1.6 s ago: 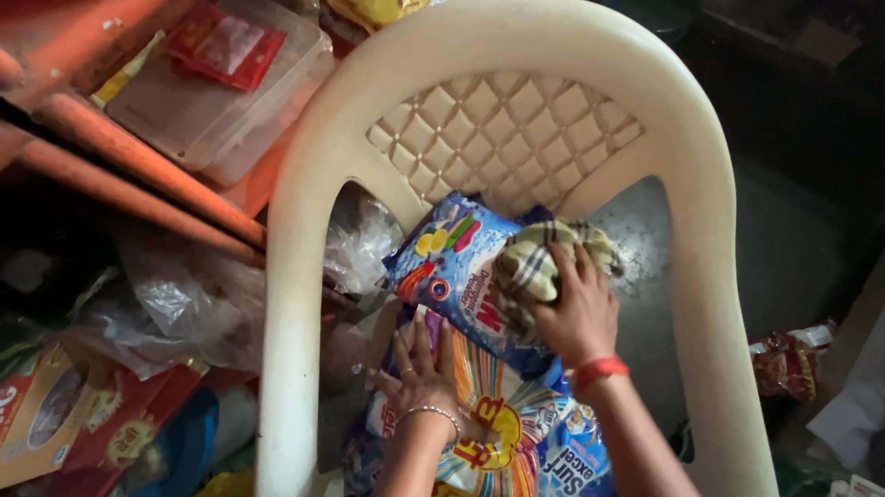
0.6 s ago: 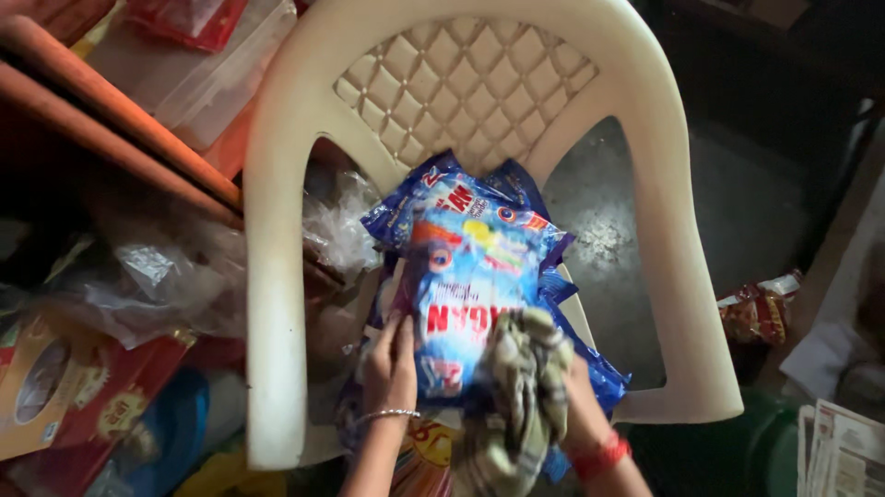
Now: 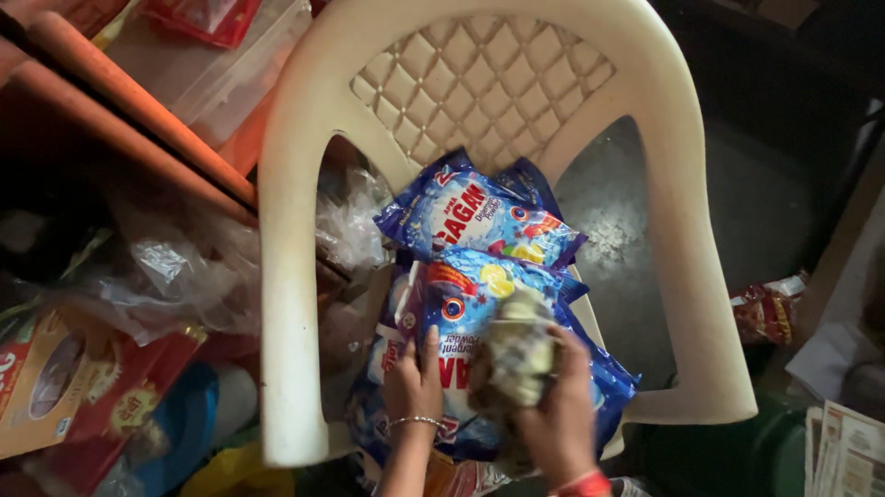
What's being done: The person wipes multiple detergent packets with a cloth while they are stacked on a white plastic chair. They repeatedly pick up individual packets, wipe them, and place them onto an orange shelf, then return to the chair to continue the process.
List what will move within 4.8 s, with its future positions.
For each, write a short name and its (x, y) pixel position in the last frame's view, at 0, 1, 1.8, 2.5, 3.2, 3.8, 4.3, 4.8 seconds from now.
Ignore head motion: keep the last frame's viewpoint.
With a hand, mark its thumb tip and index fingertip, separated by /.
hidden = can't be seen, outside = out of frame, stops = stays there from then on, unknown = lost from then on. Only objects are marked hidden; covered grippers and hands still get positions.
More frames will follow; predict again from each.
green checked cloth: (514, 362) (522, 328) (479, 400) (484, 392) (505, 288) (524, 389) (500, 320) (537, 335)
left hand: (434, 335)/(428, 342) (426, 329)/(426, 336) (423, 328)/(414, 326) (432, 333)/(424, 333) stops
right hand: (511, 388)/(552, 329) (496, 372)/(526, 323) (469, 458)/(480, 390) (473, 441)/(479, 379) (479, 314)/(500, 264) (508, 431)/(534, 377) (470, 346)/(484, 299) (517, 364)/(549, 325)

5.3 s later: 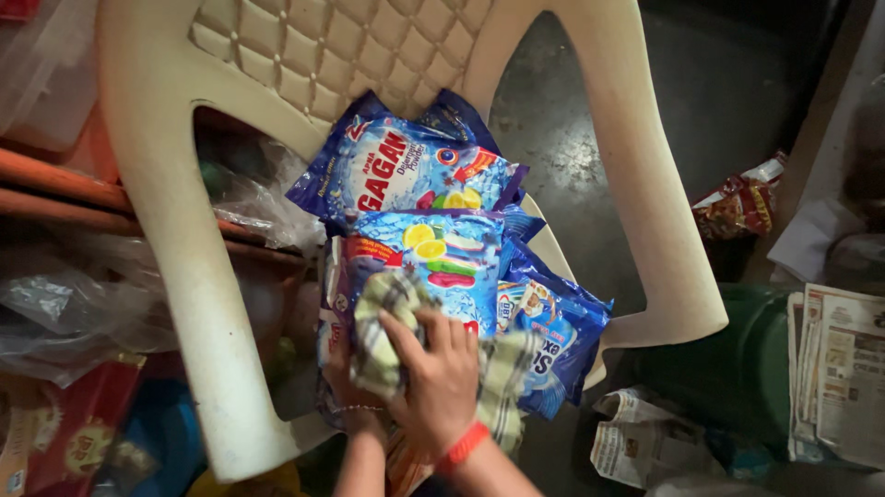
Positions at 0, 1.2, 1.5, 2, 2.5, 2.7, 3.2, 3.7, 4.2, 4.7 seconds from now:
green checked cloth: (422, 345) (417, 305) (446, 219) (472, 306) (445, 336) (438, 306) (448, 256) (488, 330) (346, 337) hidden
blue Gagan detergent packet: (422, 304) (424, 301) (416, 319) (420, 316) (419, 302) (421, 304) (422, 309) (420, 308) (211, 337) hidden
left hand: (344, 320)/(361, 309) (354, 323)/(367, 313) (359, 314)/(355, 309) (361, 312)/(364, 315) (361, 314)/(359, 314) (364, 314)/(358, 313) (367, 311)/(358, 313) (368, 306)/(356, 308) (83, 359)/(107, 347) unknown
right hand: (375, 376)/(389, 313) (369, 333)/(388, 279) (433, 239)/(452, 202) (452, 338)/(482, 297) (399, 371)/(422, 320) (411, 336)/(421, 291) (427, 295)/(433, 240) (454, 359)/(486, 299) (318, 402)/(346, 285) unknown

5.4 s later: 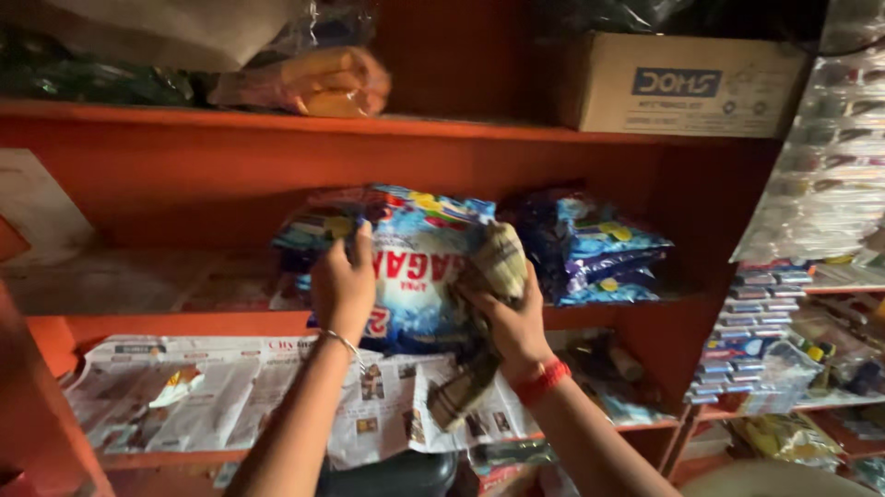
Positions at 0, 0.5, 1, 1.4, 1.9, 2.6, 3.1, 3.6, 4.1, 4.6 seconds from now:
green checked cloth: (487, 304) (409, 234) (412, 233) (437, 259) (544, 350) outside outside outside outside outside
blue Gagan detergent packet: (419, 269) (345, 205) (344, 212) (348, 200) (348, 200) hidden hidden hidden hidden hidden
left hand: (368, 228)/(359, 251) (315, 183)/(309, 189) (309, 190)/(307, 201) (284, 183)/(275, 191) (479, 245)/(464, 236) outside outside outside outside outside
right hand: (476, 296)/(495, 255) (396, 192)/(412, 172) (394, 195)/(413, 177) (430, 218)/(447, 201) (538, 299)/(554, 277) outside outside outside outside outside

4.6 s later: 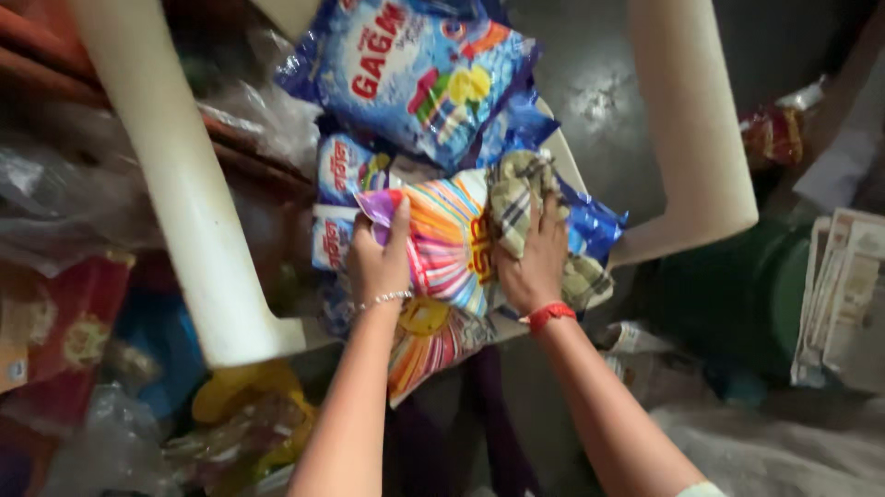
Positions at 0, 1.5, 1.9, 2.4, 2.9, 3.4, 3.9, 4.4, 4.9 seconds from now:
green checked cloth: (532, 207) (561, 272) (553, 206) (557, 257) (550, 254) (550, 251) (544, 242) (549, 221) (553, 251)
multicoloured striped Ghadi detergent packet: (442, 242) (465, 235) (450, 239) (469, 236) (471, 229) stops
left hand: (406, 200)/(388, 205) (393, 199)/(388, 214) (402, 198)/(366, 206) (459, 187)/(433, 184) stops
right hand: (497, 242)/(533, 190) (558, 296)/(562, 254) (510, 229)/(529, 175) (541, 278)/(549, 237) (541, 269)/(544, 228) (537, 271)/(540, 221) (526, 264)/(532, 210) (532, 242)/(541, 192) (528, 275)/(535, 222)

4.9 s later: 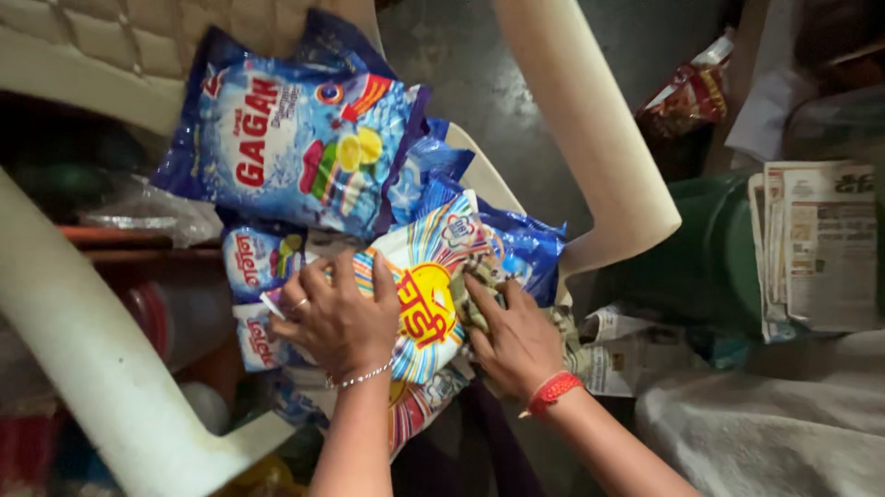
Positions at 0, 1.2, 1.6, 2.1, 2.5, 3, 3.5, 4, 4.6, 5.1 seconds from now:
green checked cloth: (491, 297) (463, 257) (493, 254) (497, 251) (489, 291) (513, 272) (491, 231) (516, 326) (463, 363) (535, 301)
multicoloured striped Ghadi detergent packet: (404, 297) (393, 295) (402, 296) (402, 298) (403, 295) (408, 296) (406, 290) (405, 293) (404, 299) (457, 278)
left hand: (374, 257)/(348, 259) (373, 262)/(347, 266) (374, 262)/(353, 269) (377, 258)/(353, 268) (378, 258)/(353, 268) (377, 260)/(353, 263) (378, 254)/(355, 260) (377, 256)/(352, 257) (338, 275)/(334, 296) (425, 415)/(442, 393)
right hand: (471, 328)/(467, 271) (437, 299)/(451, 246) (457, 273)/(473, 226) (469, 274)/(474, 221) (464, 328)/(450, 272) (484, 290)/(491, 245) (466, 231)/(471, 193) (514, 333)/(519, 295) (474, 311)/(476, 288) (543, 222)/(503, 220)

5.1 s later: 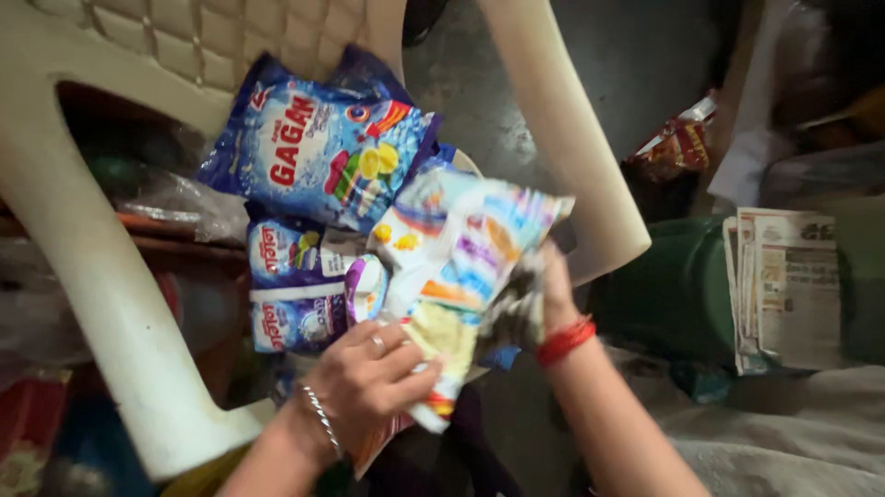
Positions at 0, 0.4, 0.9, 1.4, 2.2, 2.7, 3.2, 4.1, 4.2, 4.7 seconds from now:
green checked cloth: (517, 306) (519, 373) (435, 302) (449, 254) (385, 302) (477, 274) (474, 279) (383, 318) (369, 340) (474, 311)
multicoloured striped Ghadi detergent packet: (449, 276) (427, 308) (409, 288) (393, 307) (412, 292) (396, 299) (403, 301) (414, 292) (411, 292) (404, 302)
left hand: (414, 385)/(429, 365) (391, 413)/(385, 337) (350, 349)/(309, 313) (314, 290)/(322, 309) (313, 292)/(318, 307) (314, 285)/(321, 302) (314, 288)/(320, 305) (315, 287)/(318, 302) stops
right hand: (527, 237)/(493, 233) (538, 321)/(540, 311) (375, 323)/(383, 277) (419, 275)/(425, 234) (342, 346)/(329, 302) (456, 292)/(463, 258) (468, 319)/(462, 277) (359, 372)/(353, 322) (345, 389)/(324, 345) (462, 353)/(465, 303)

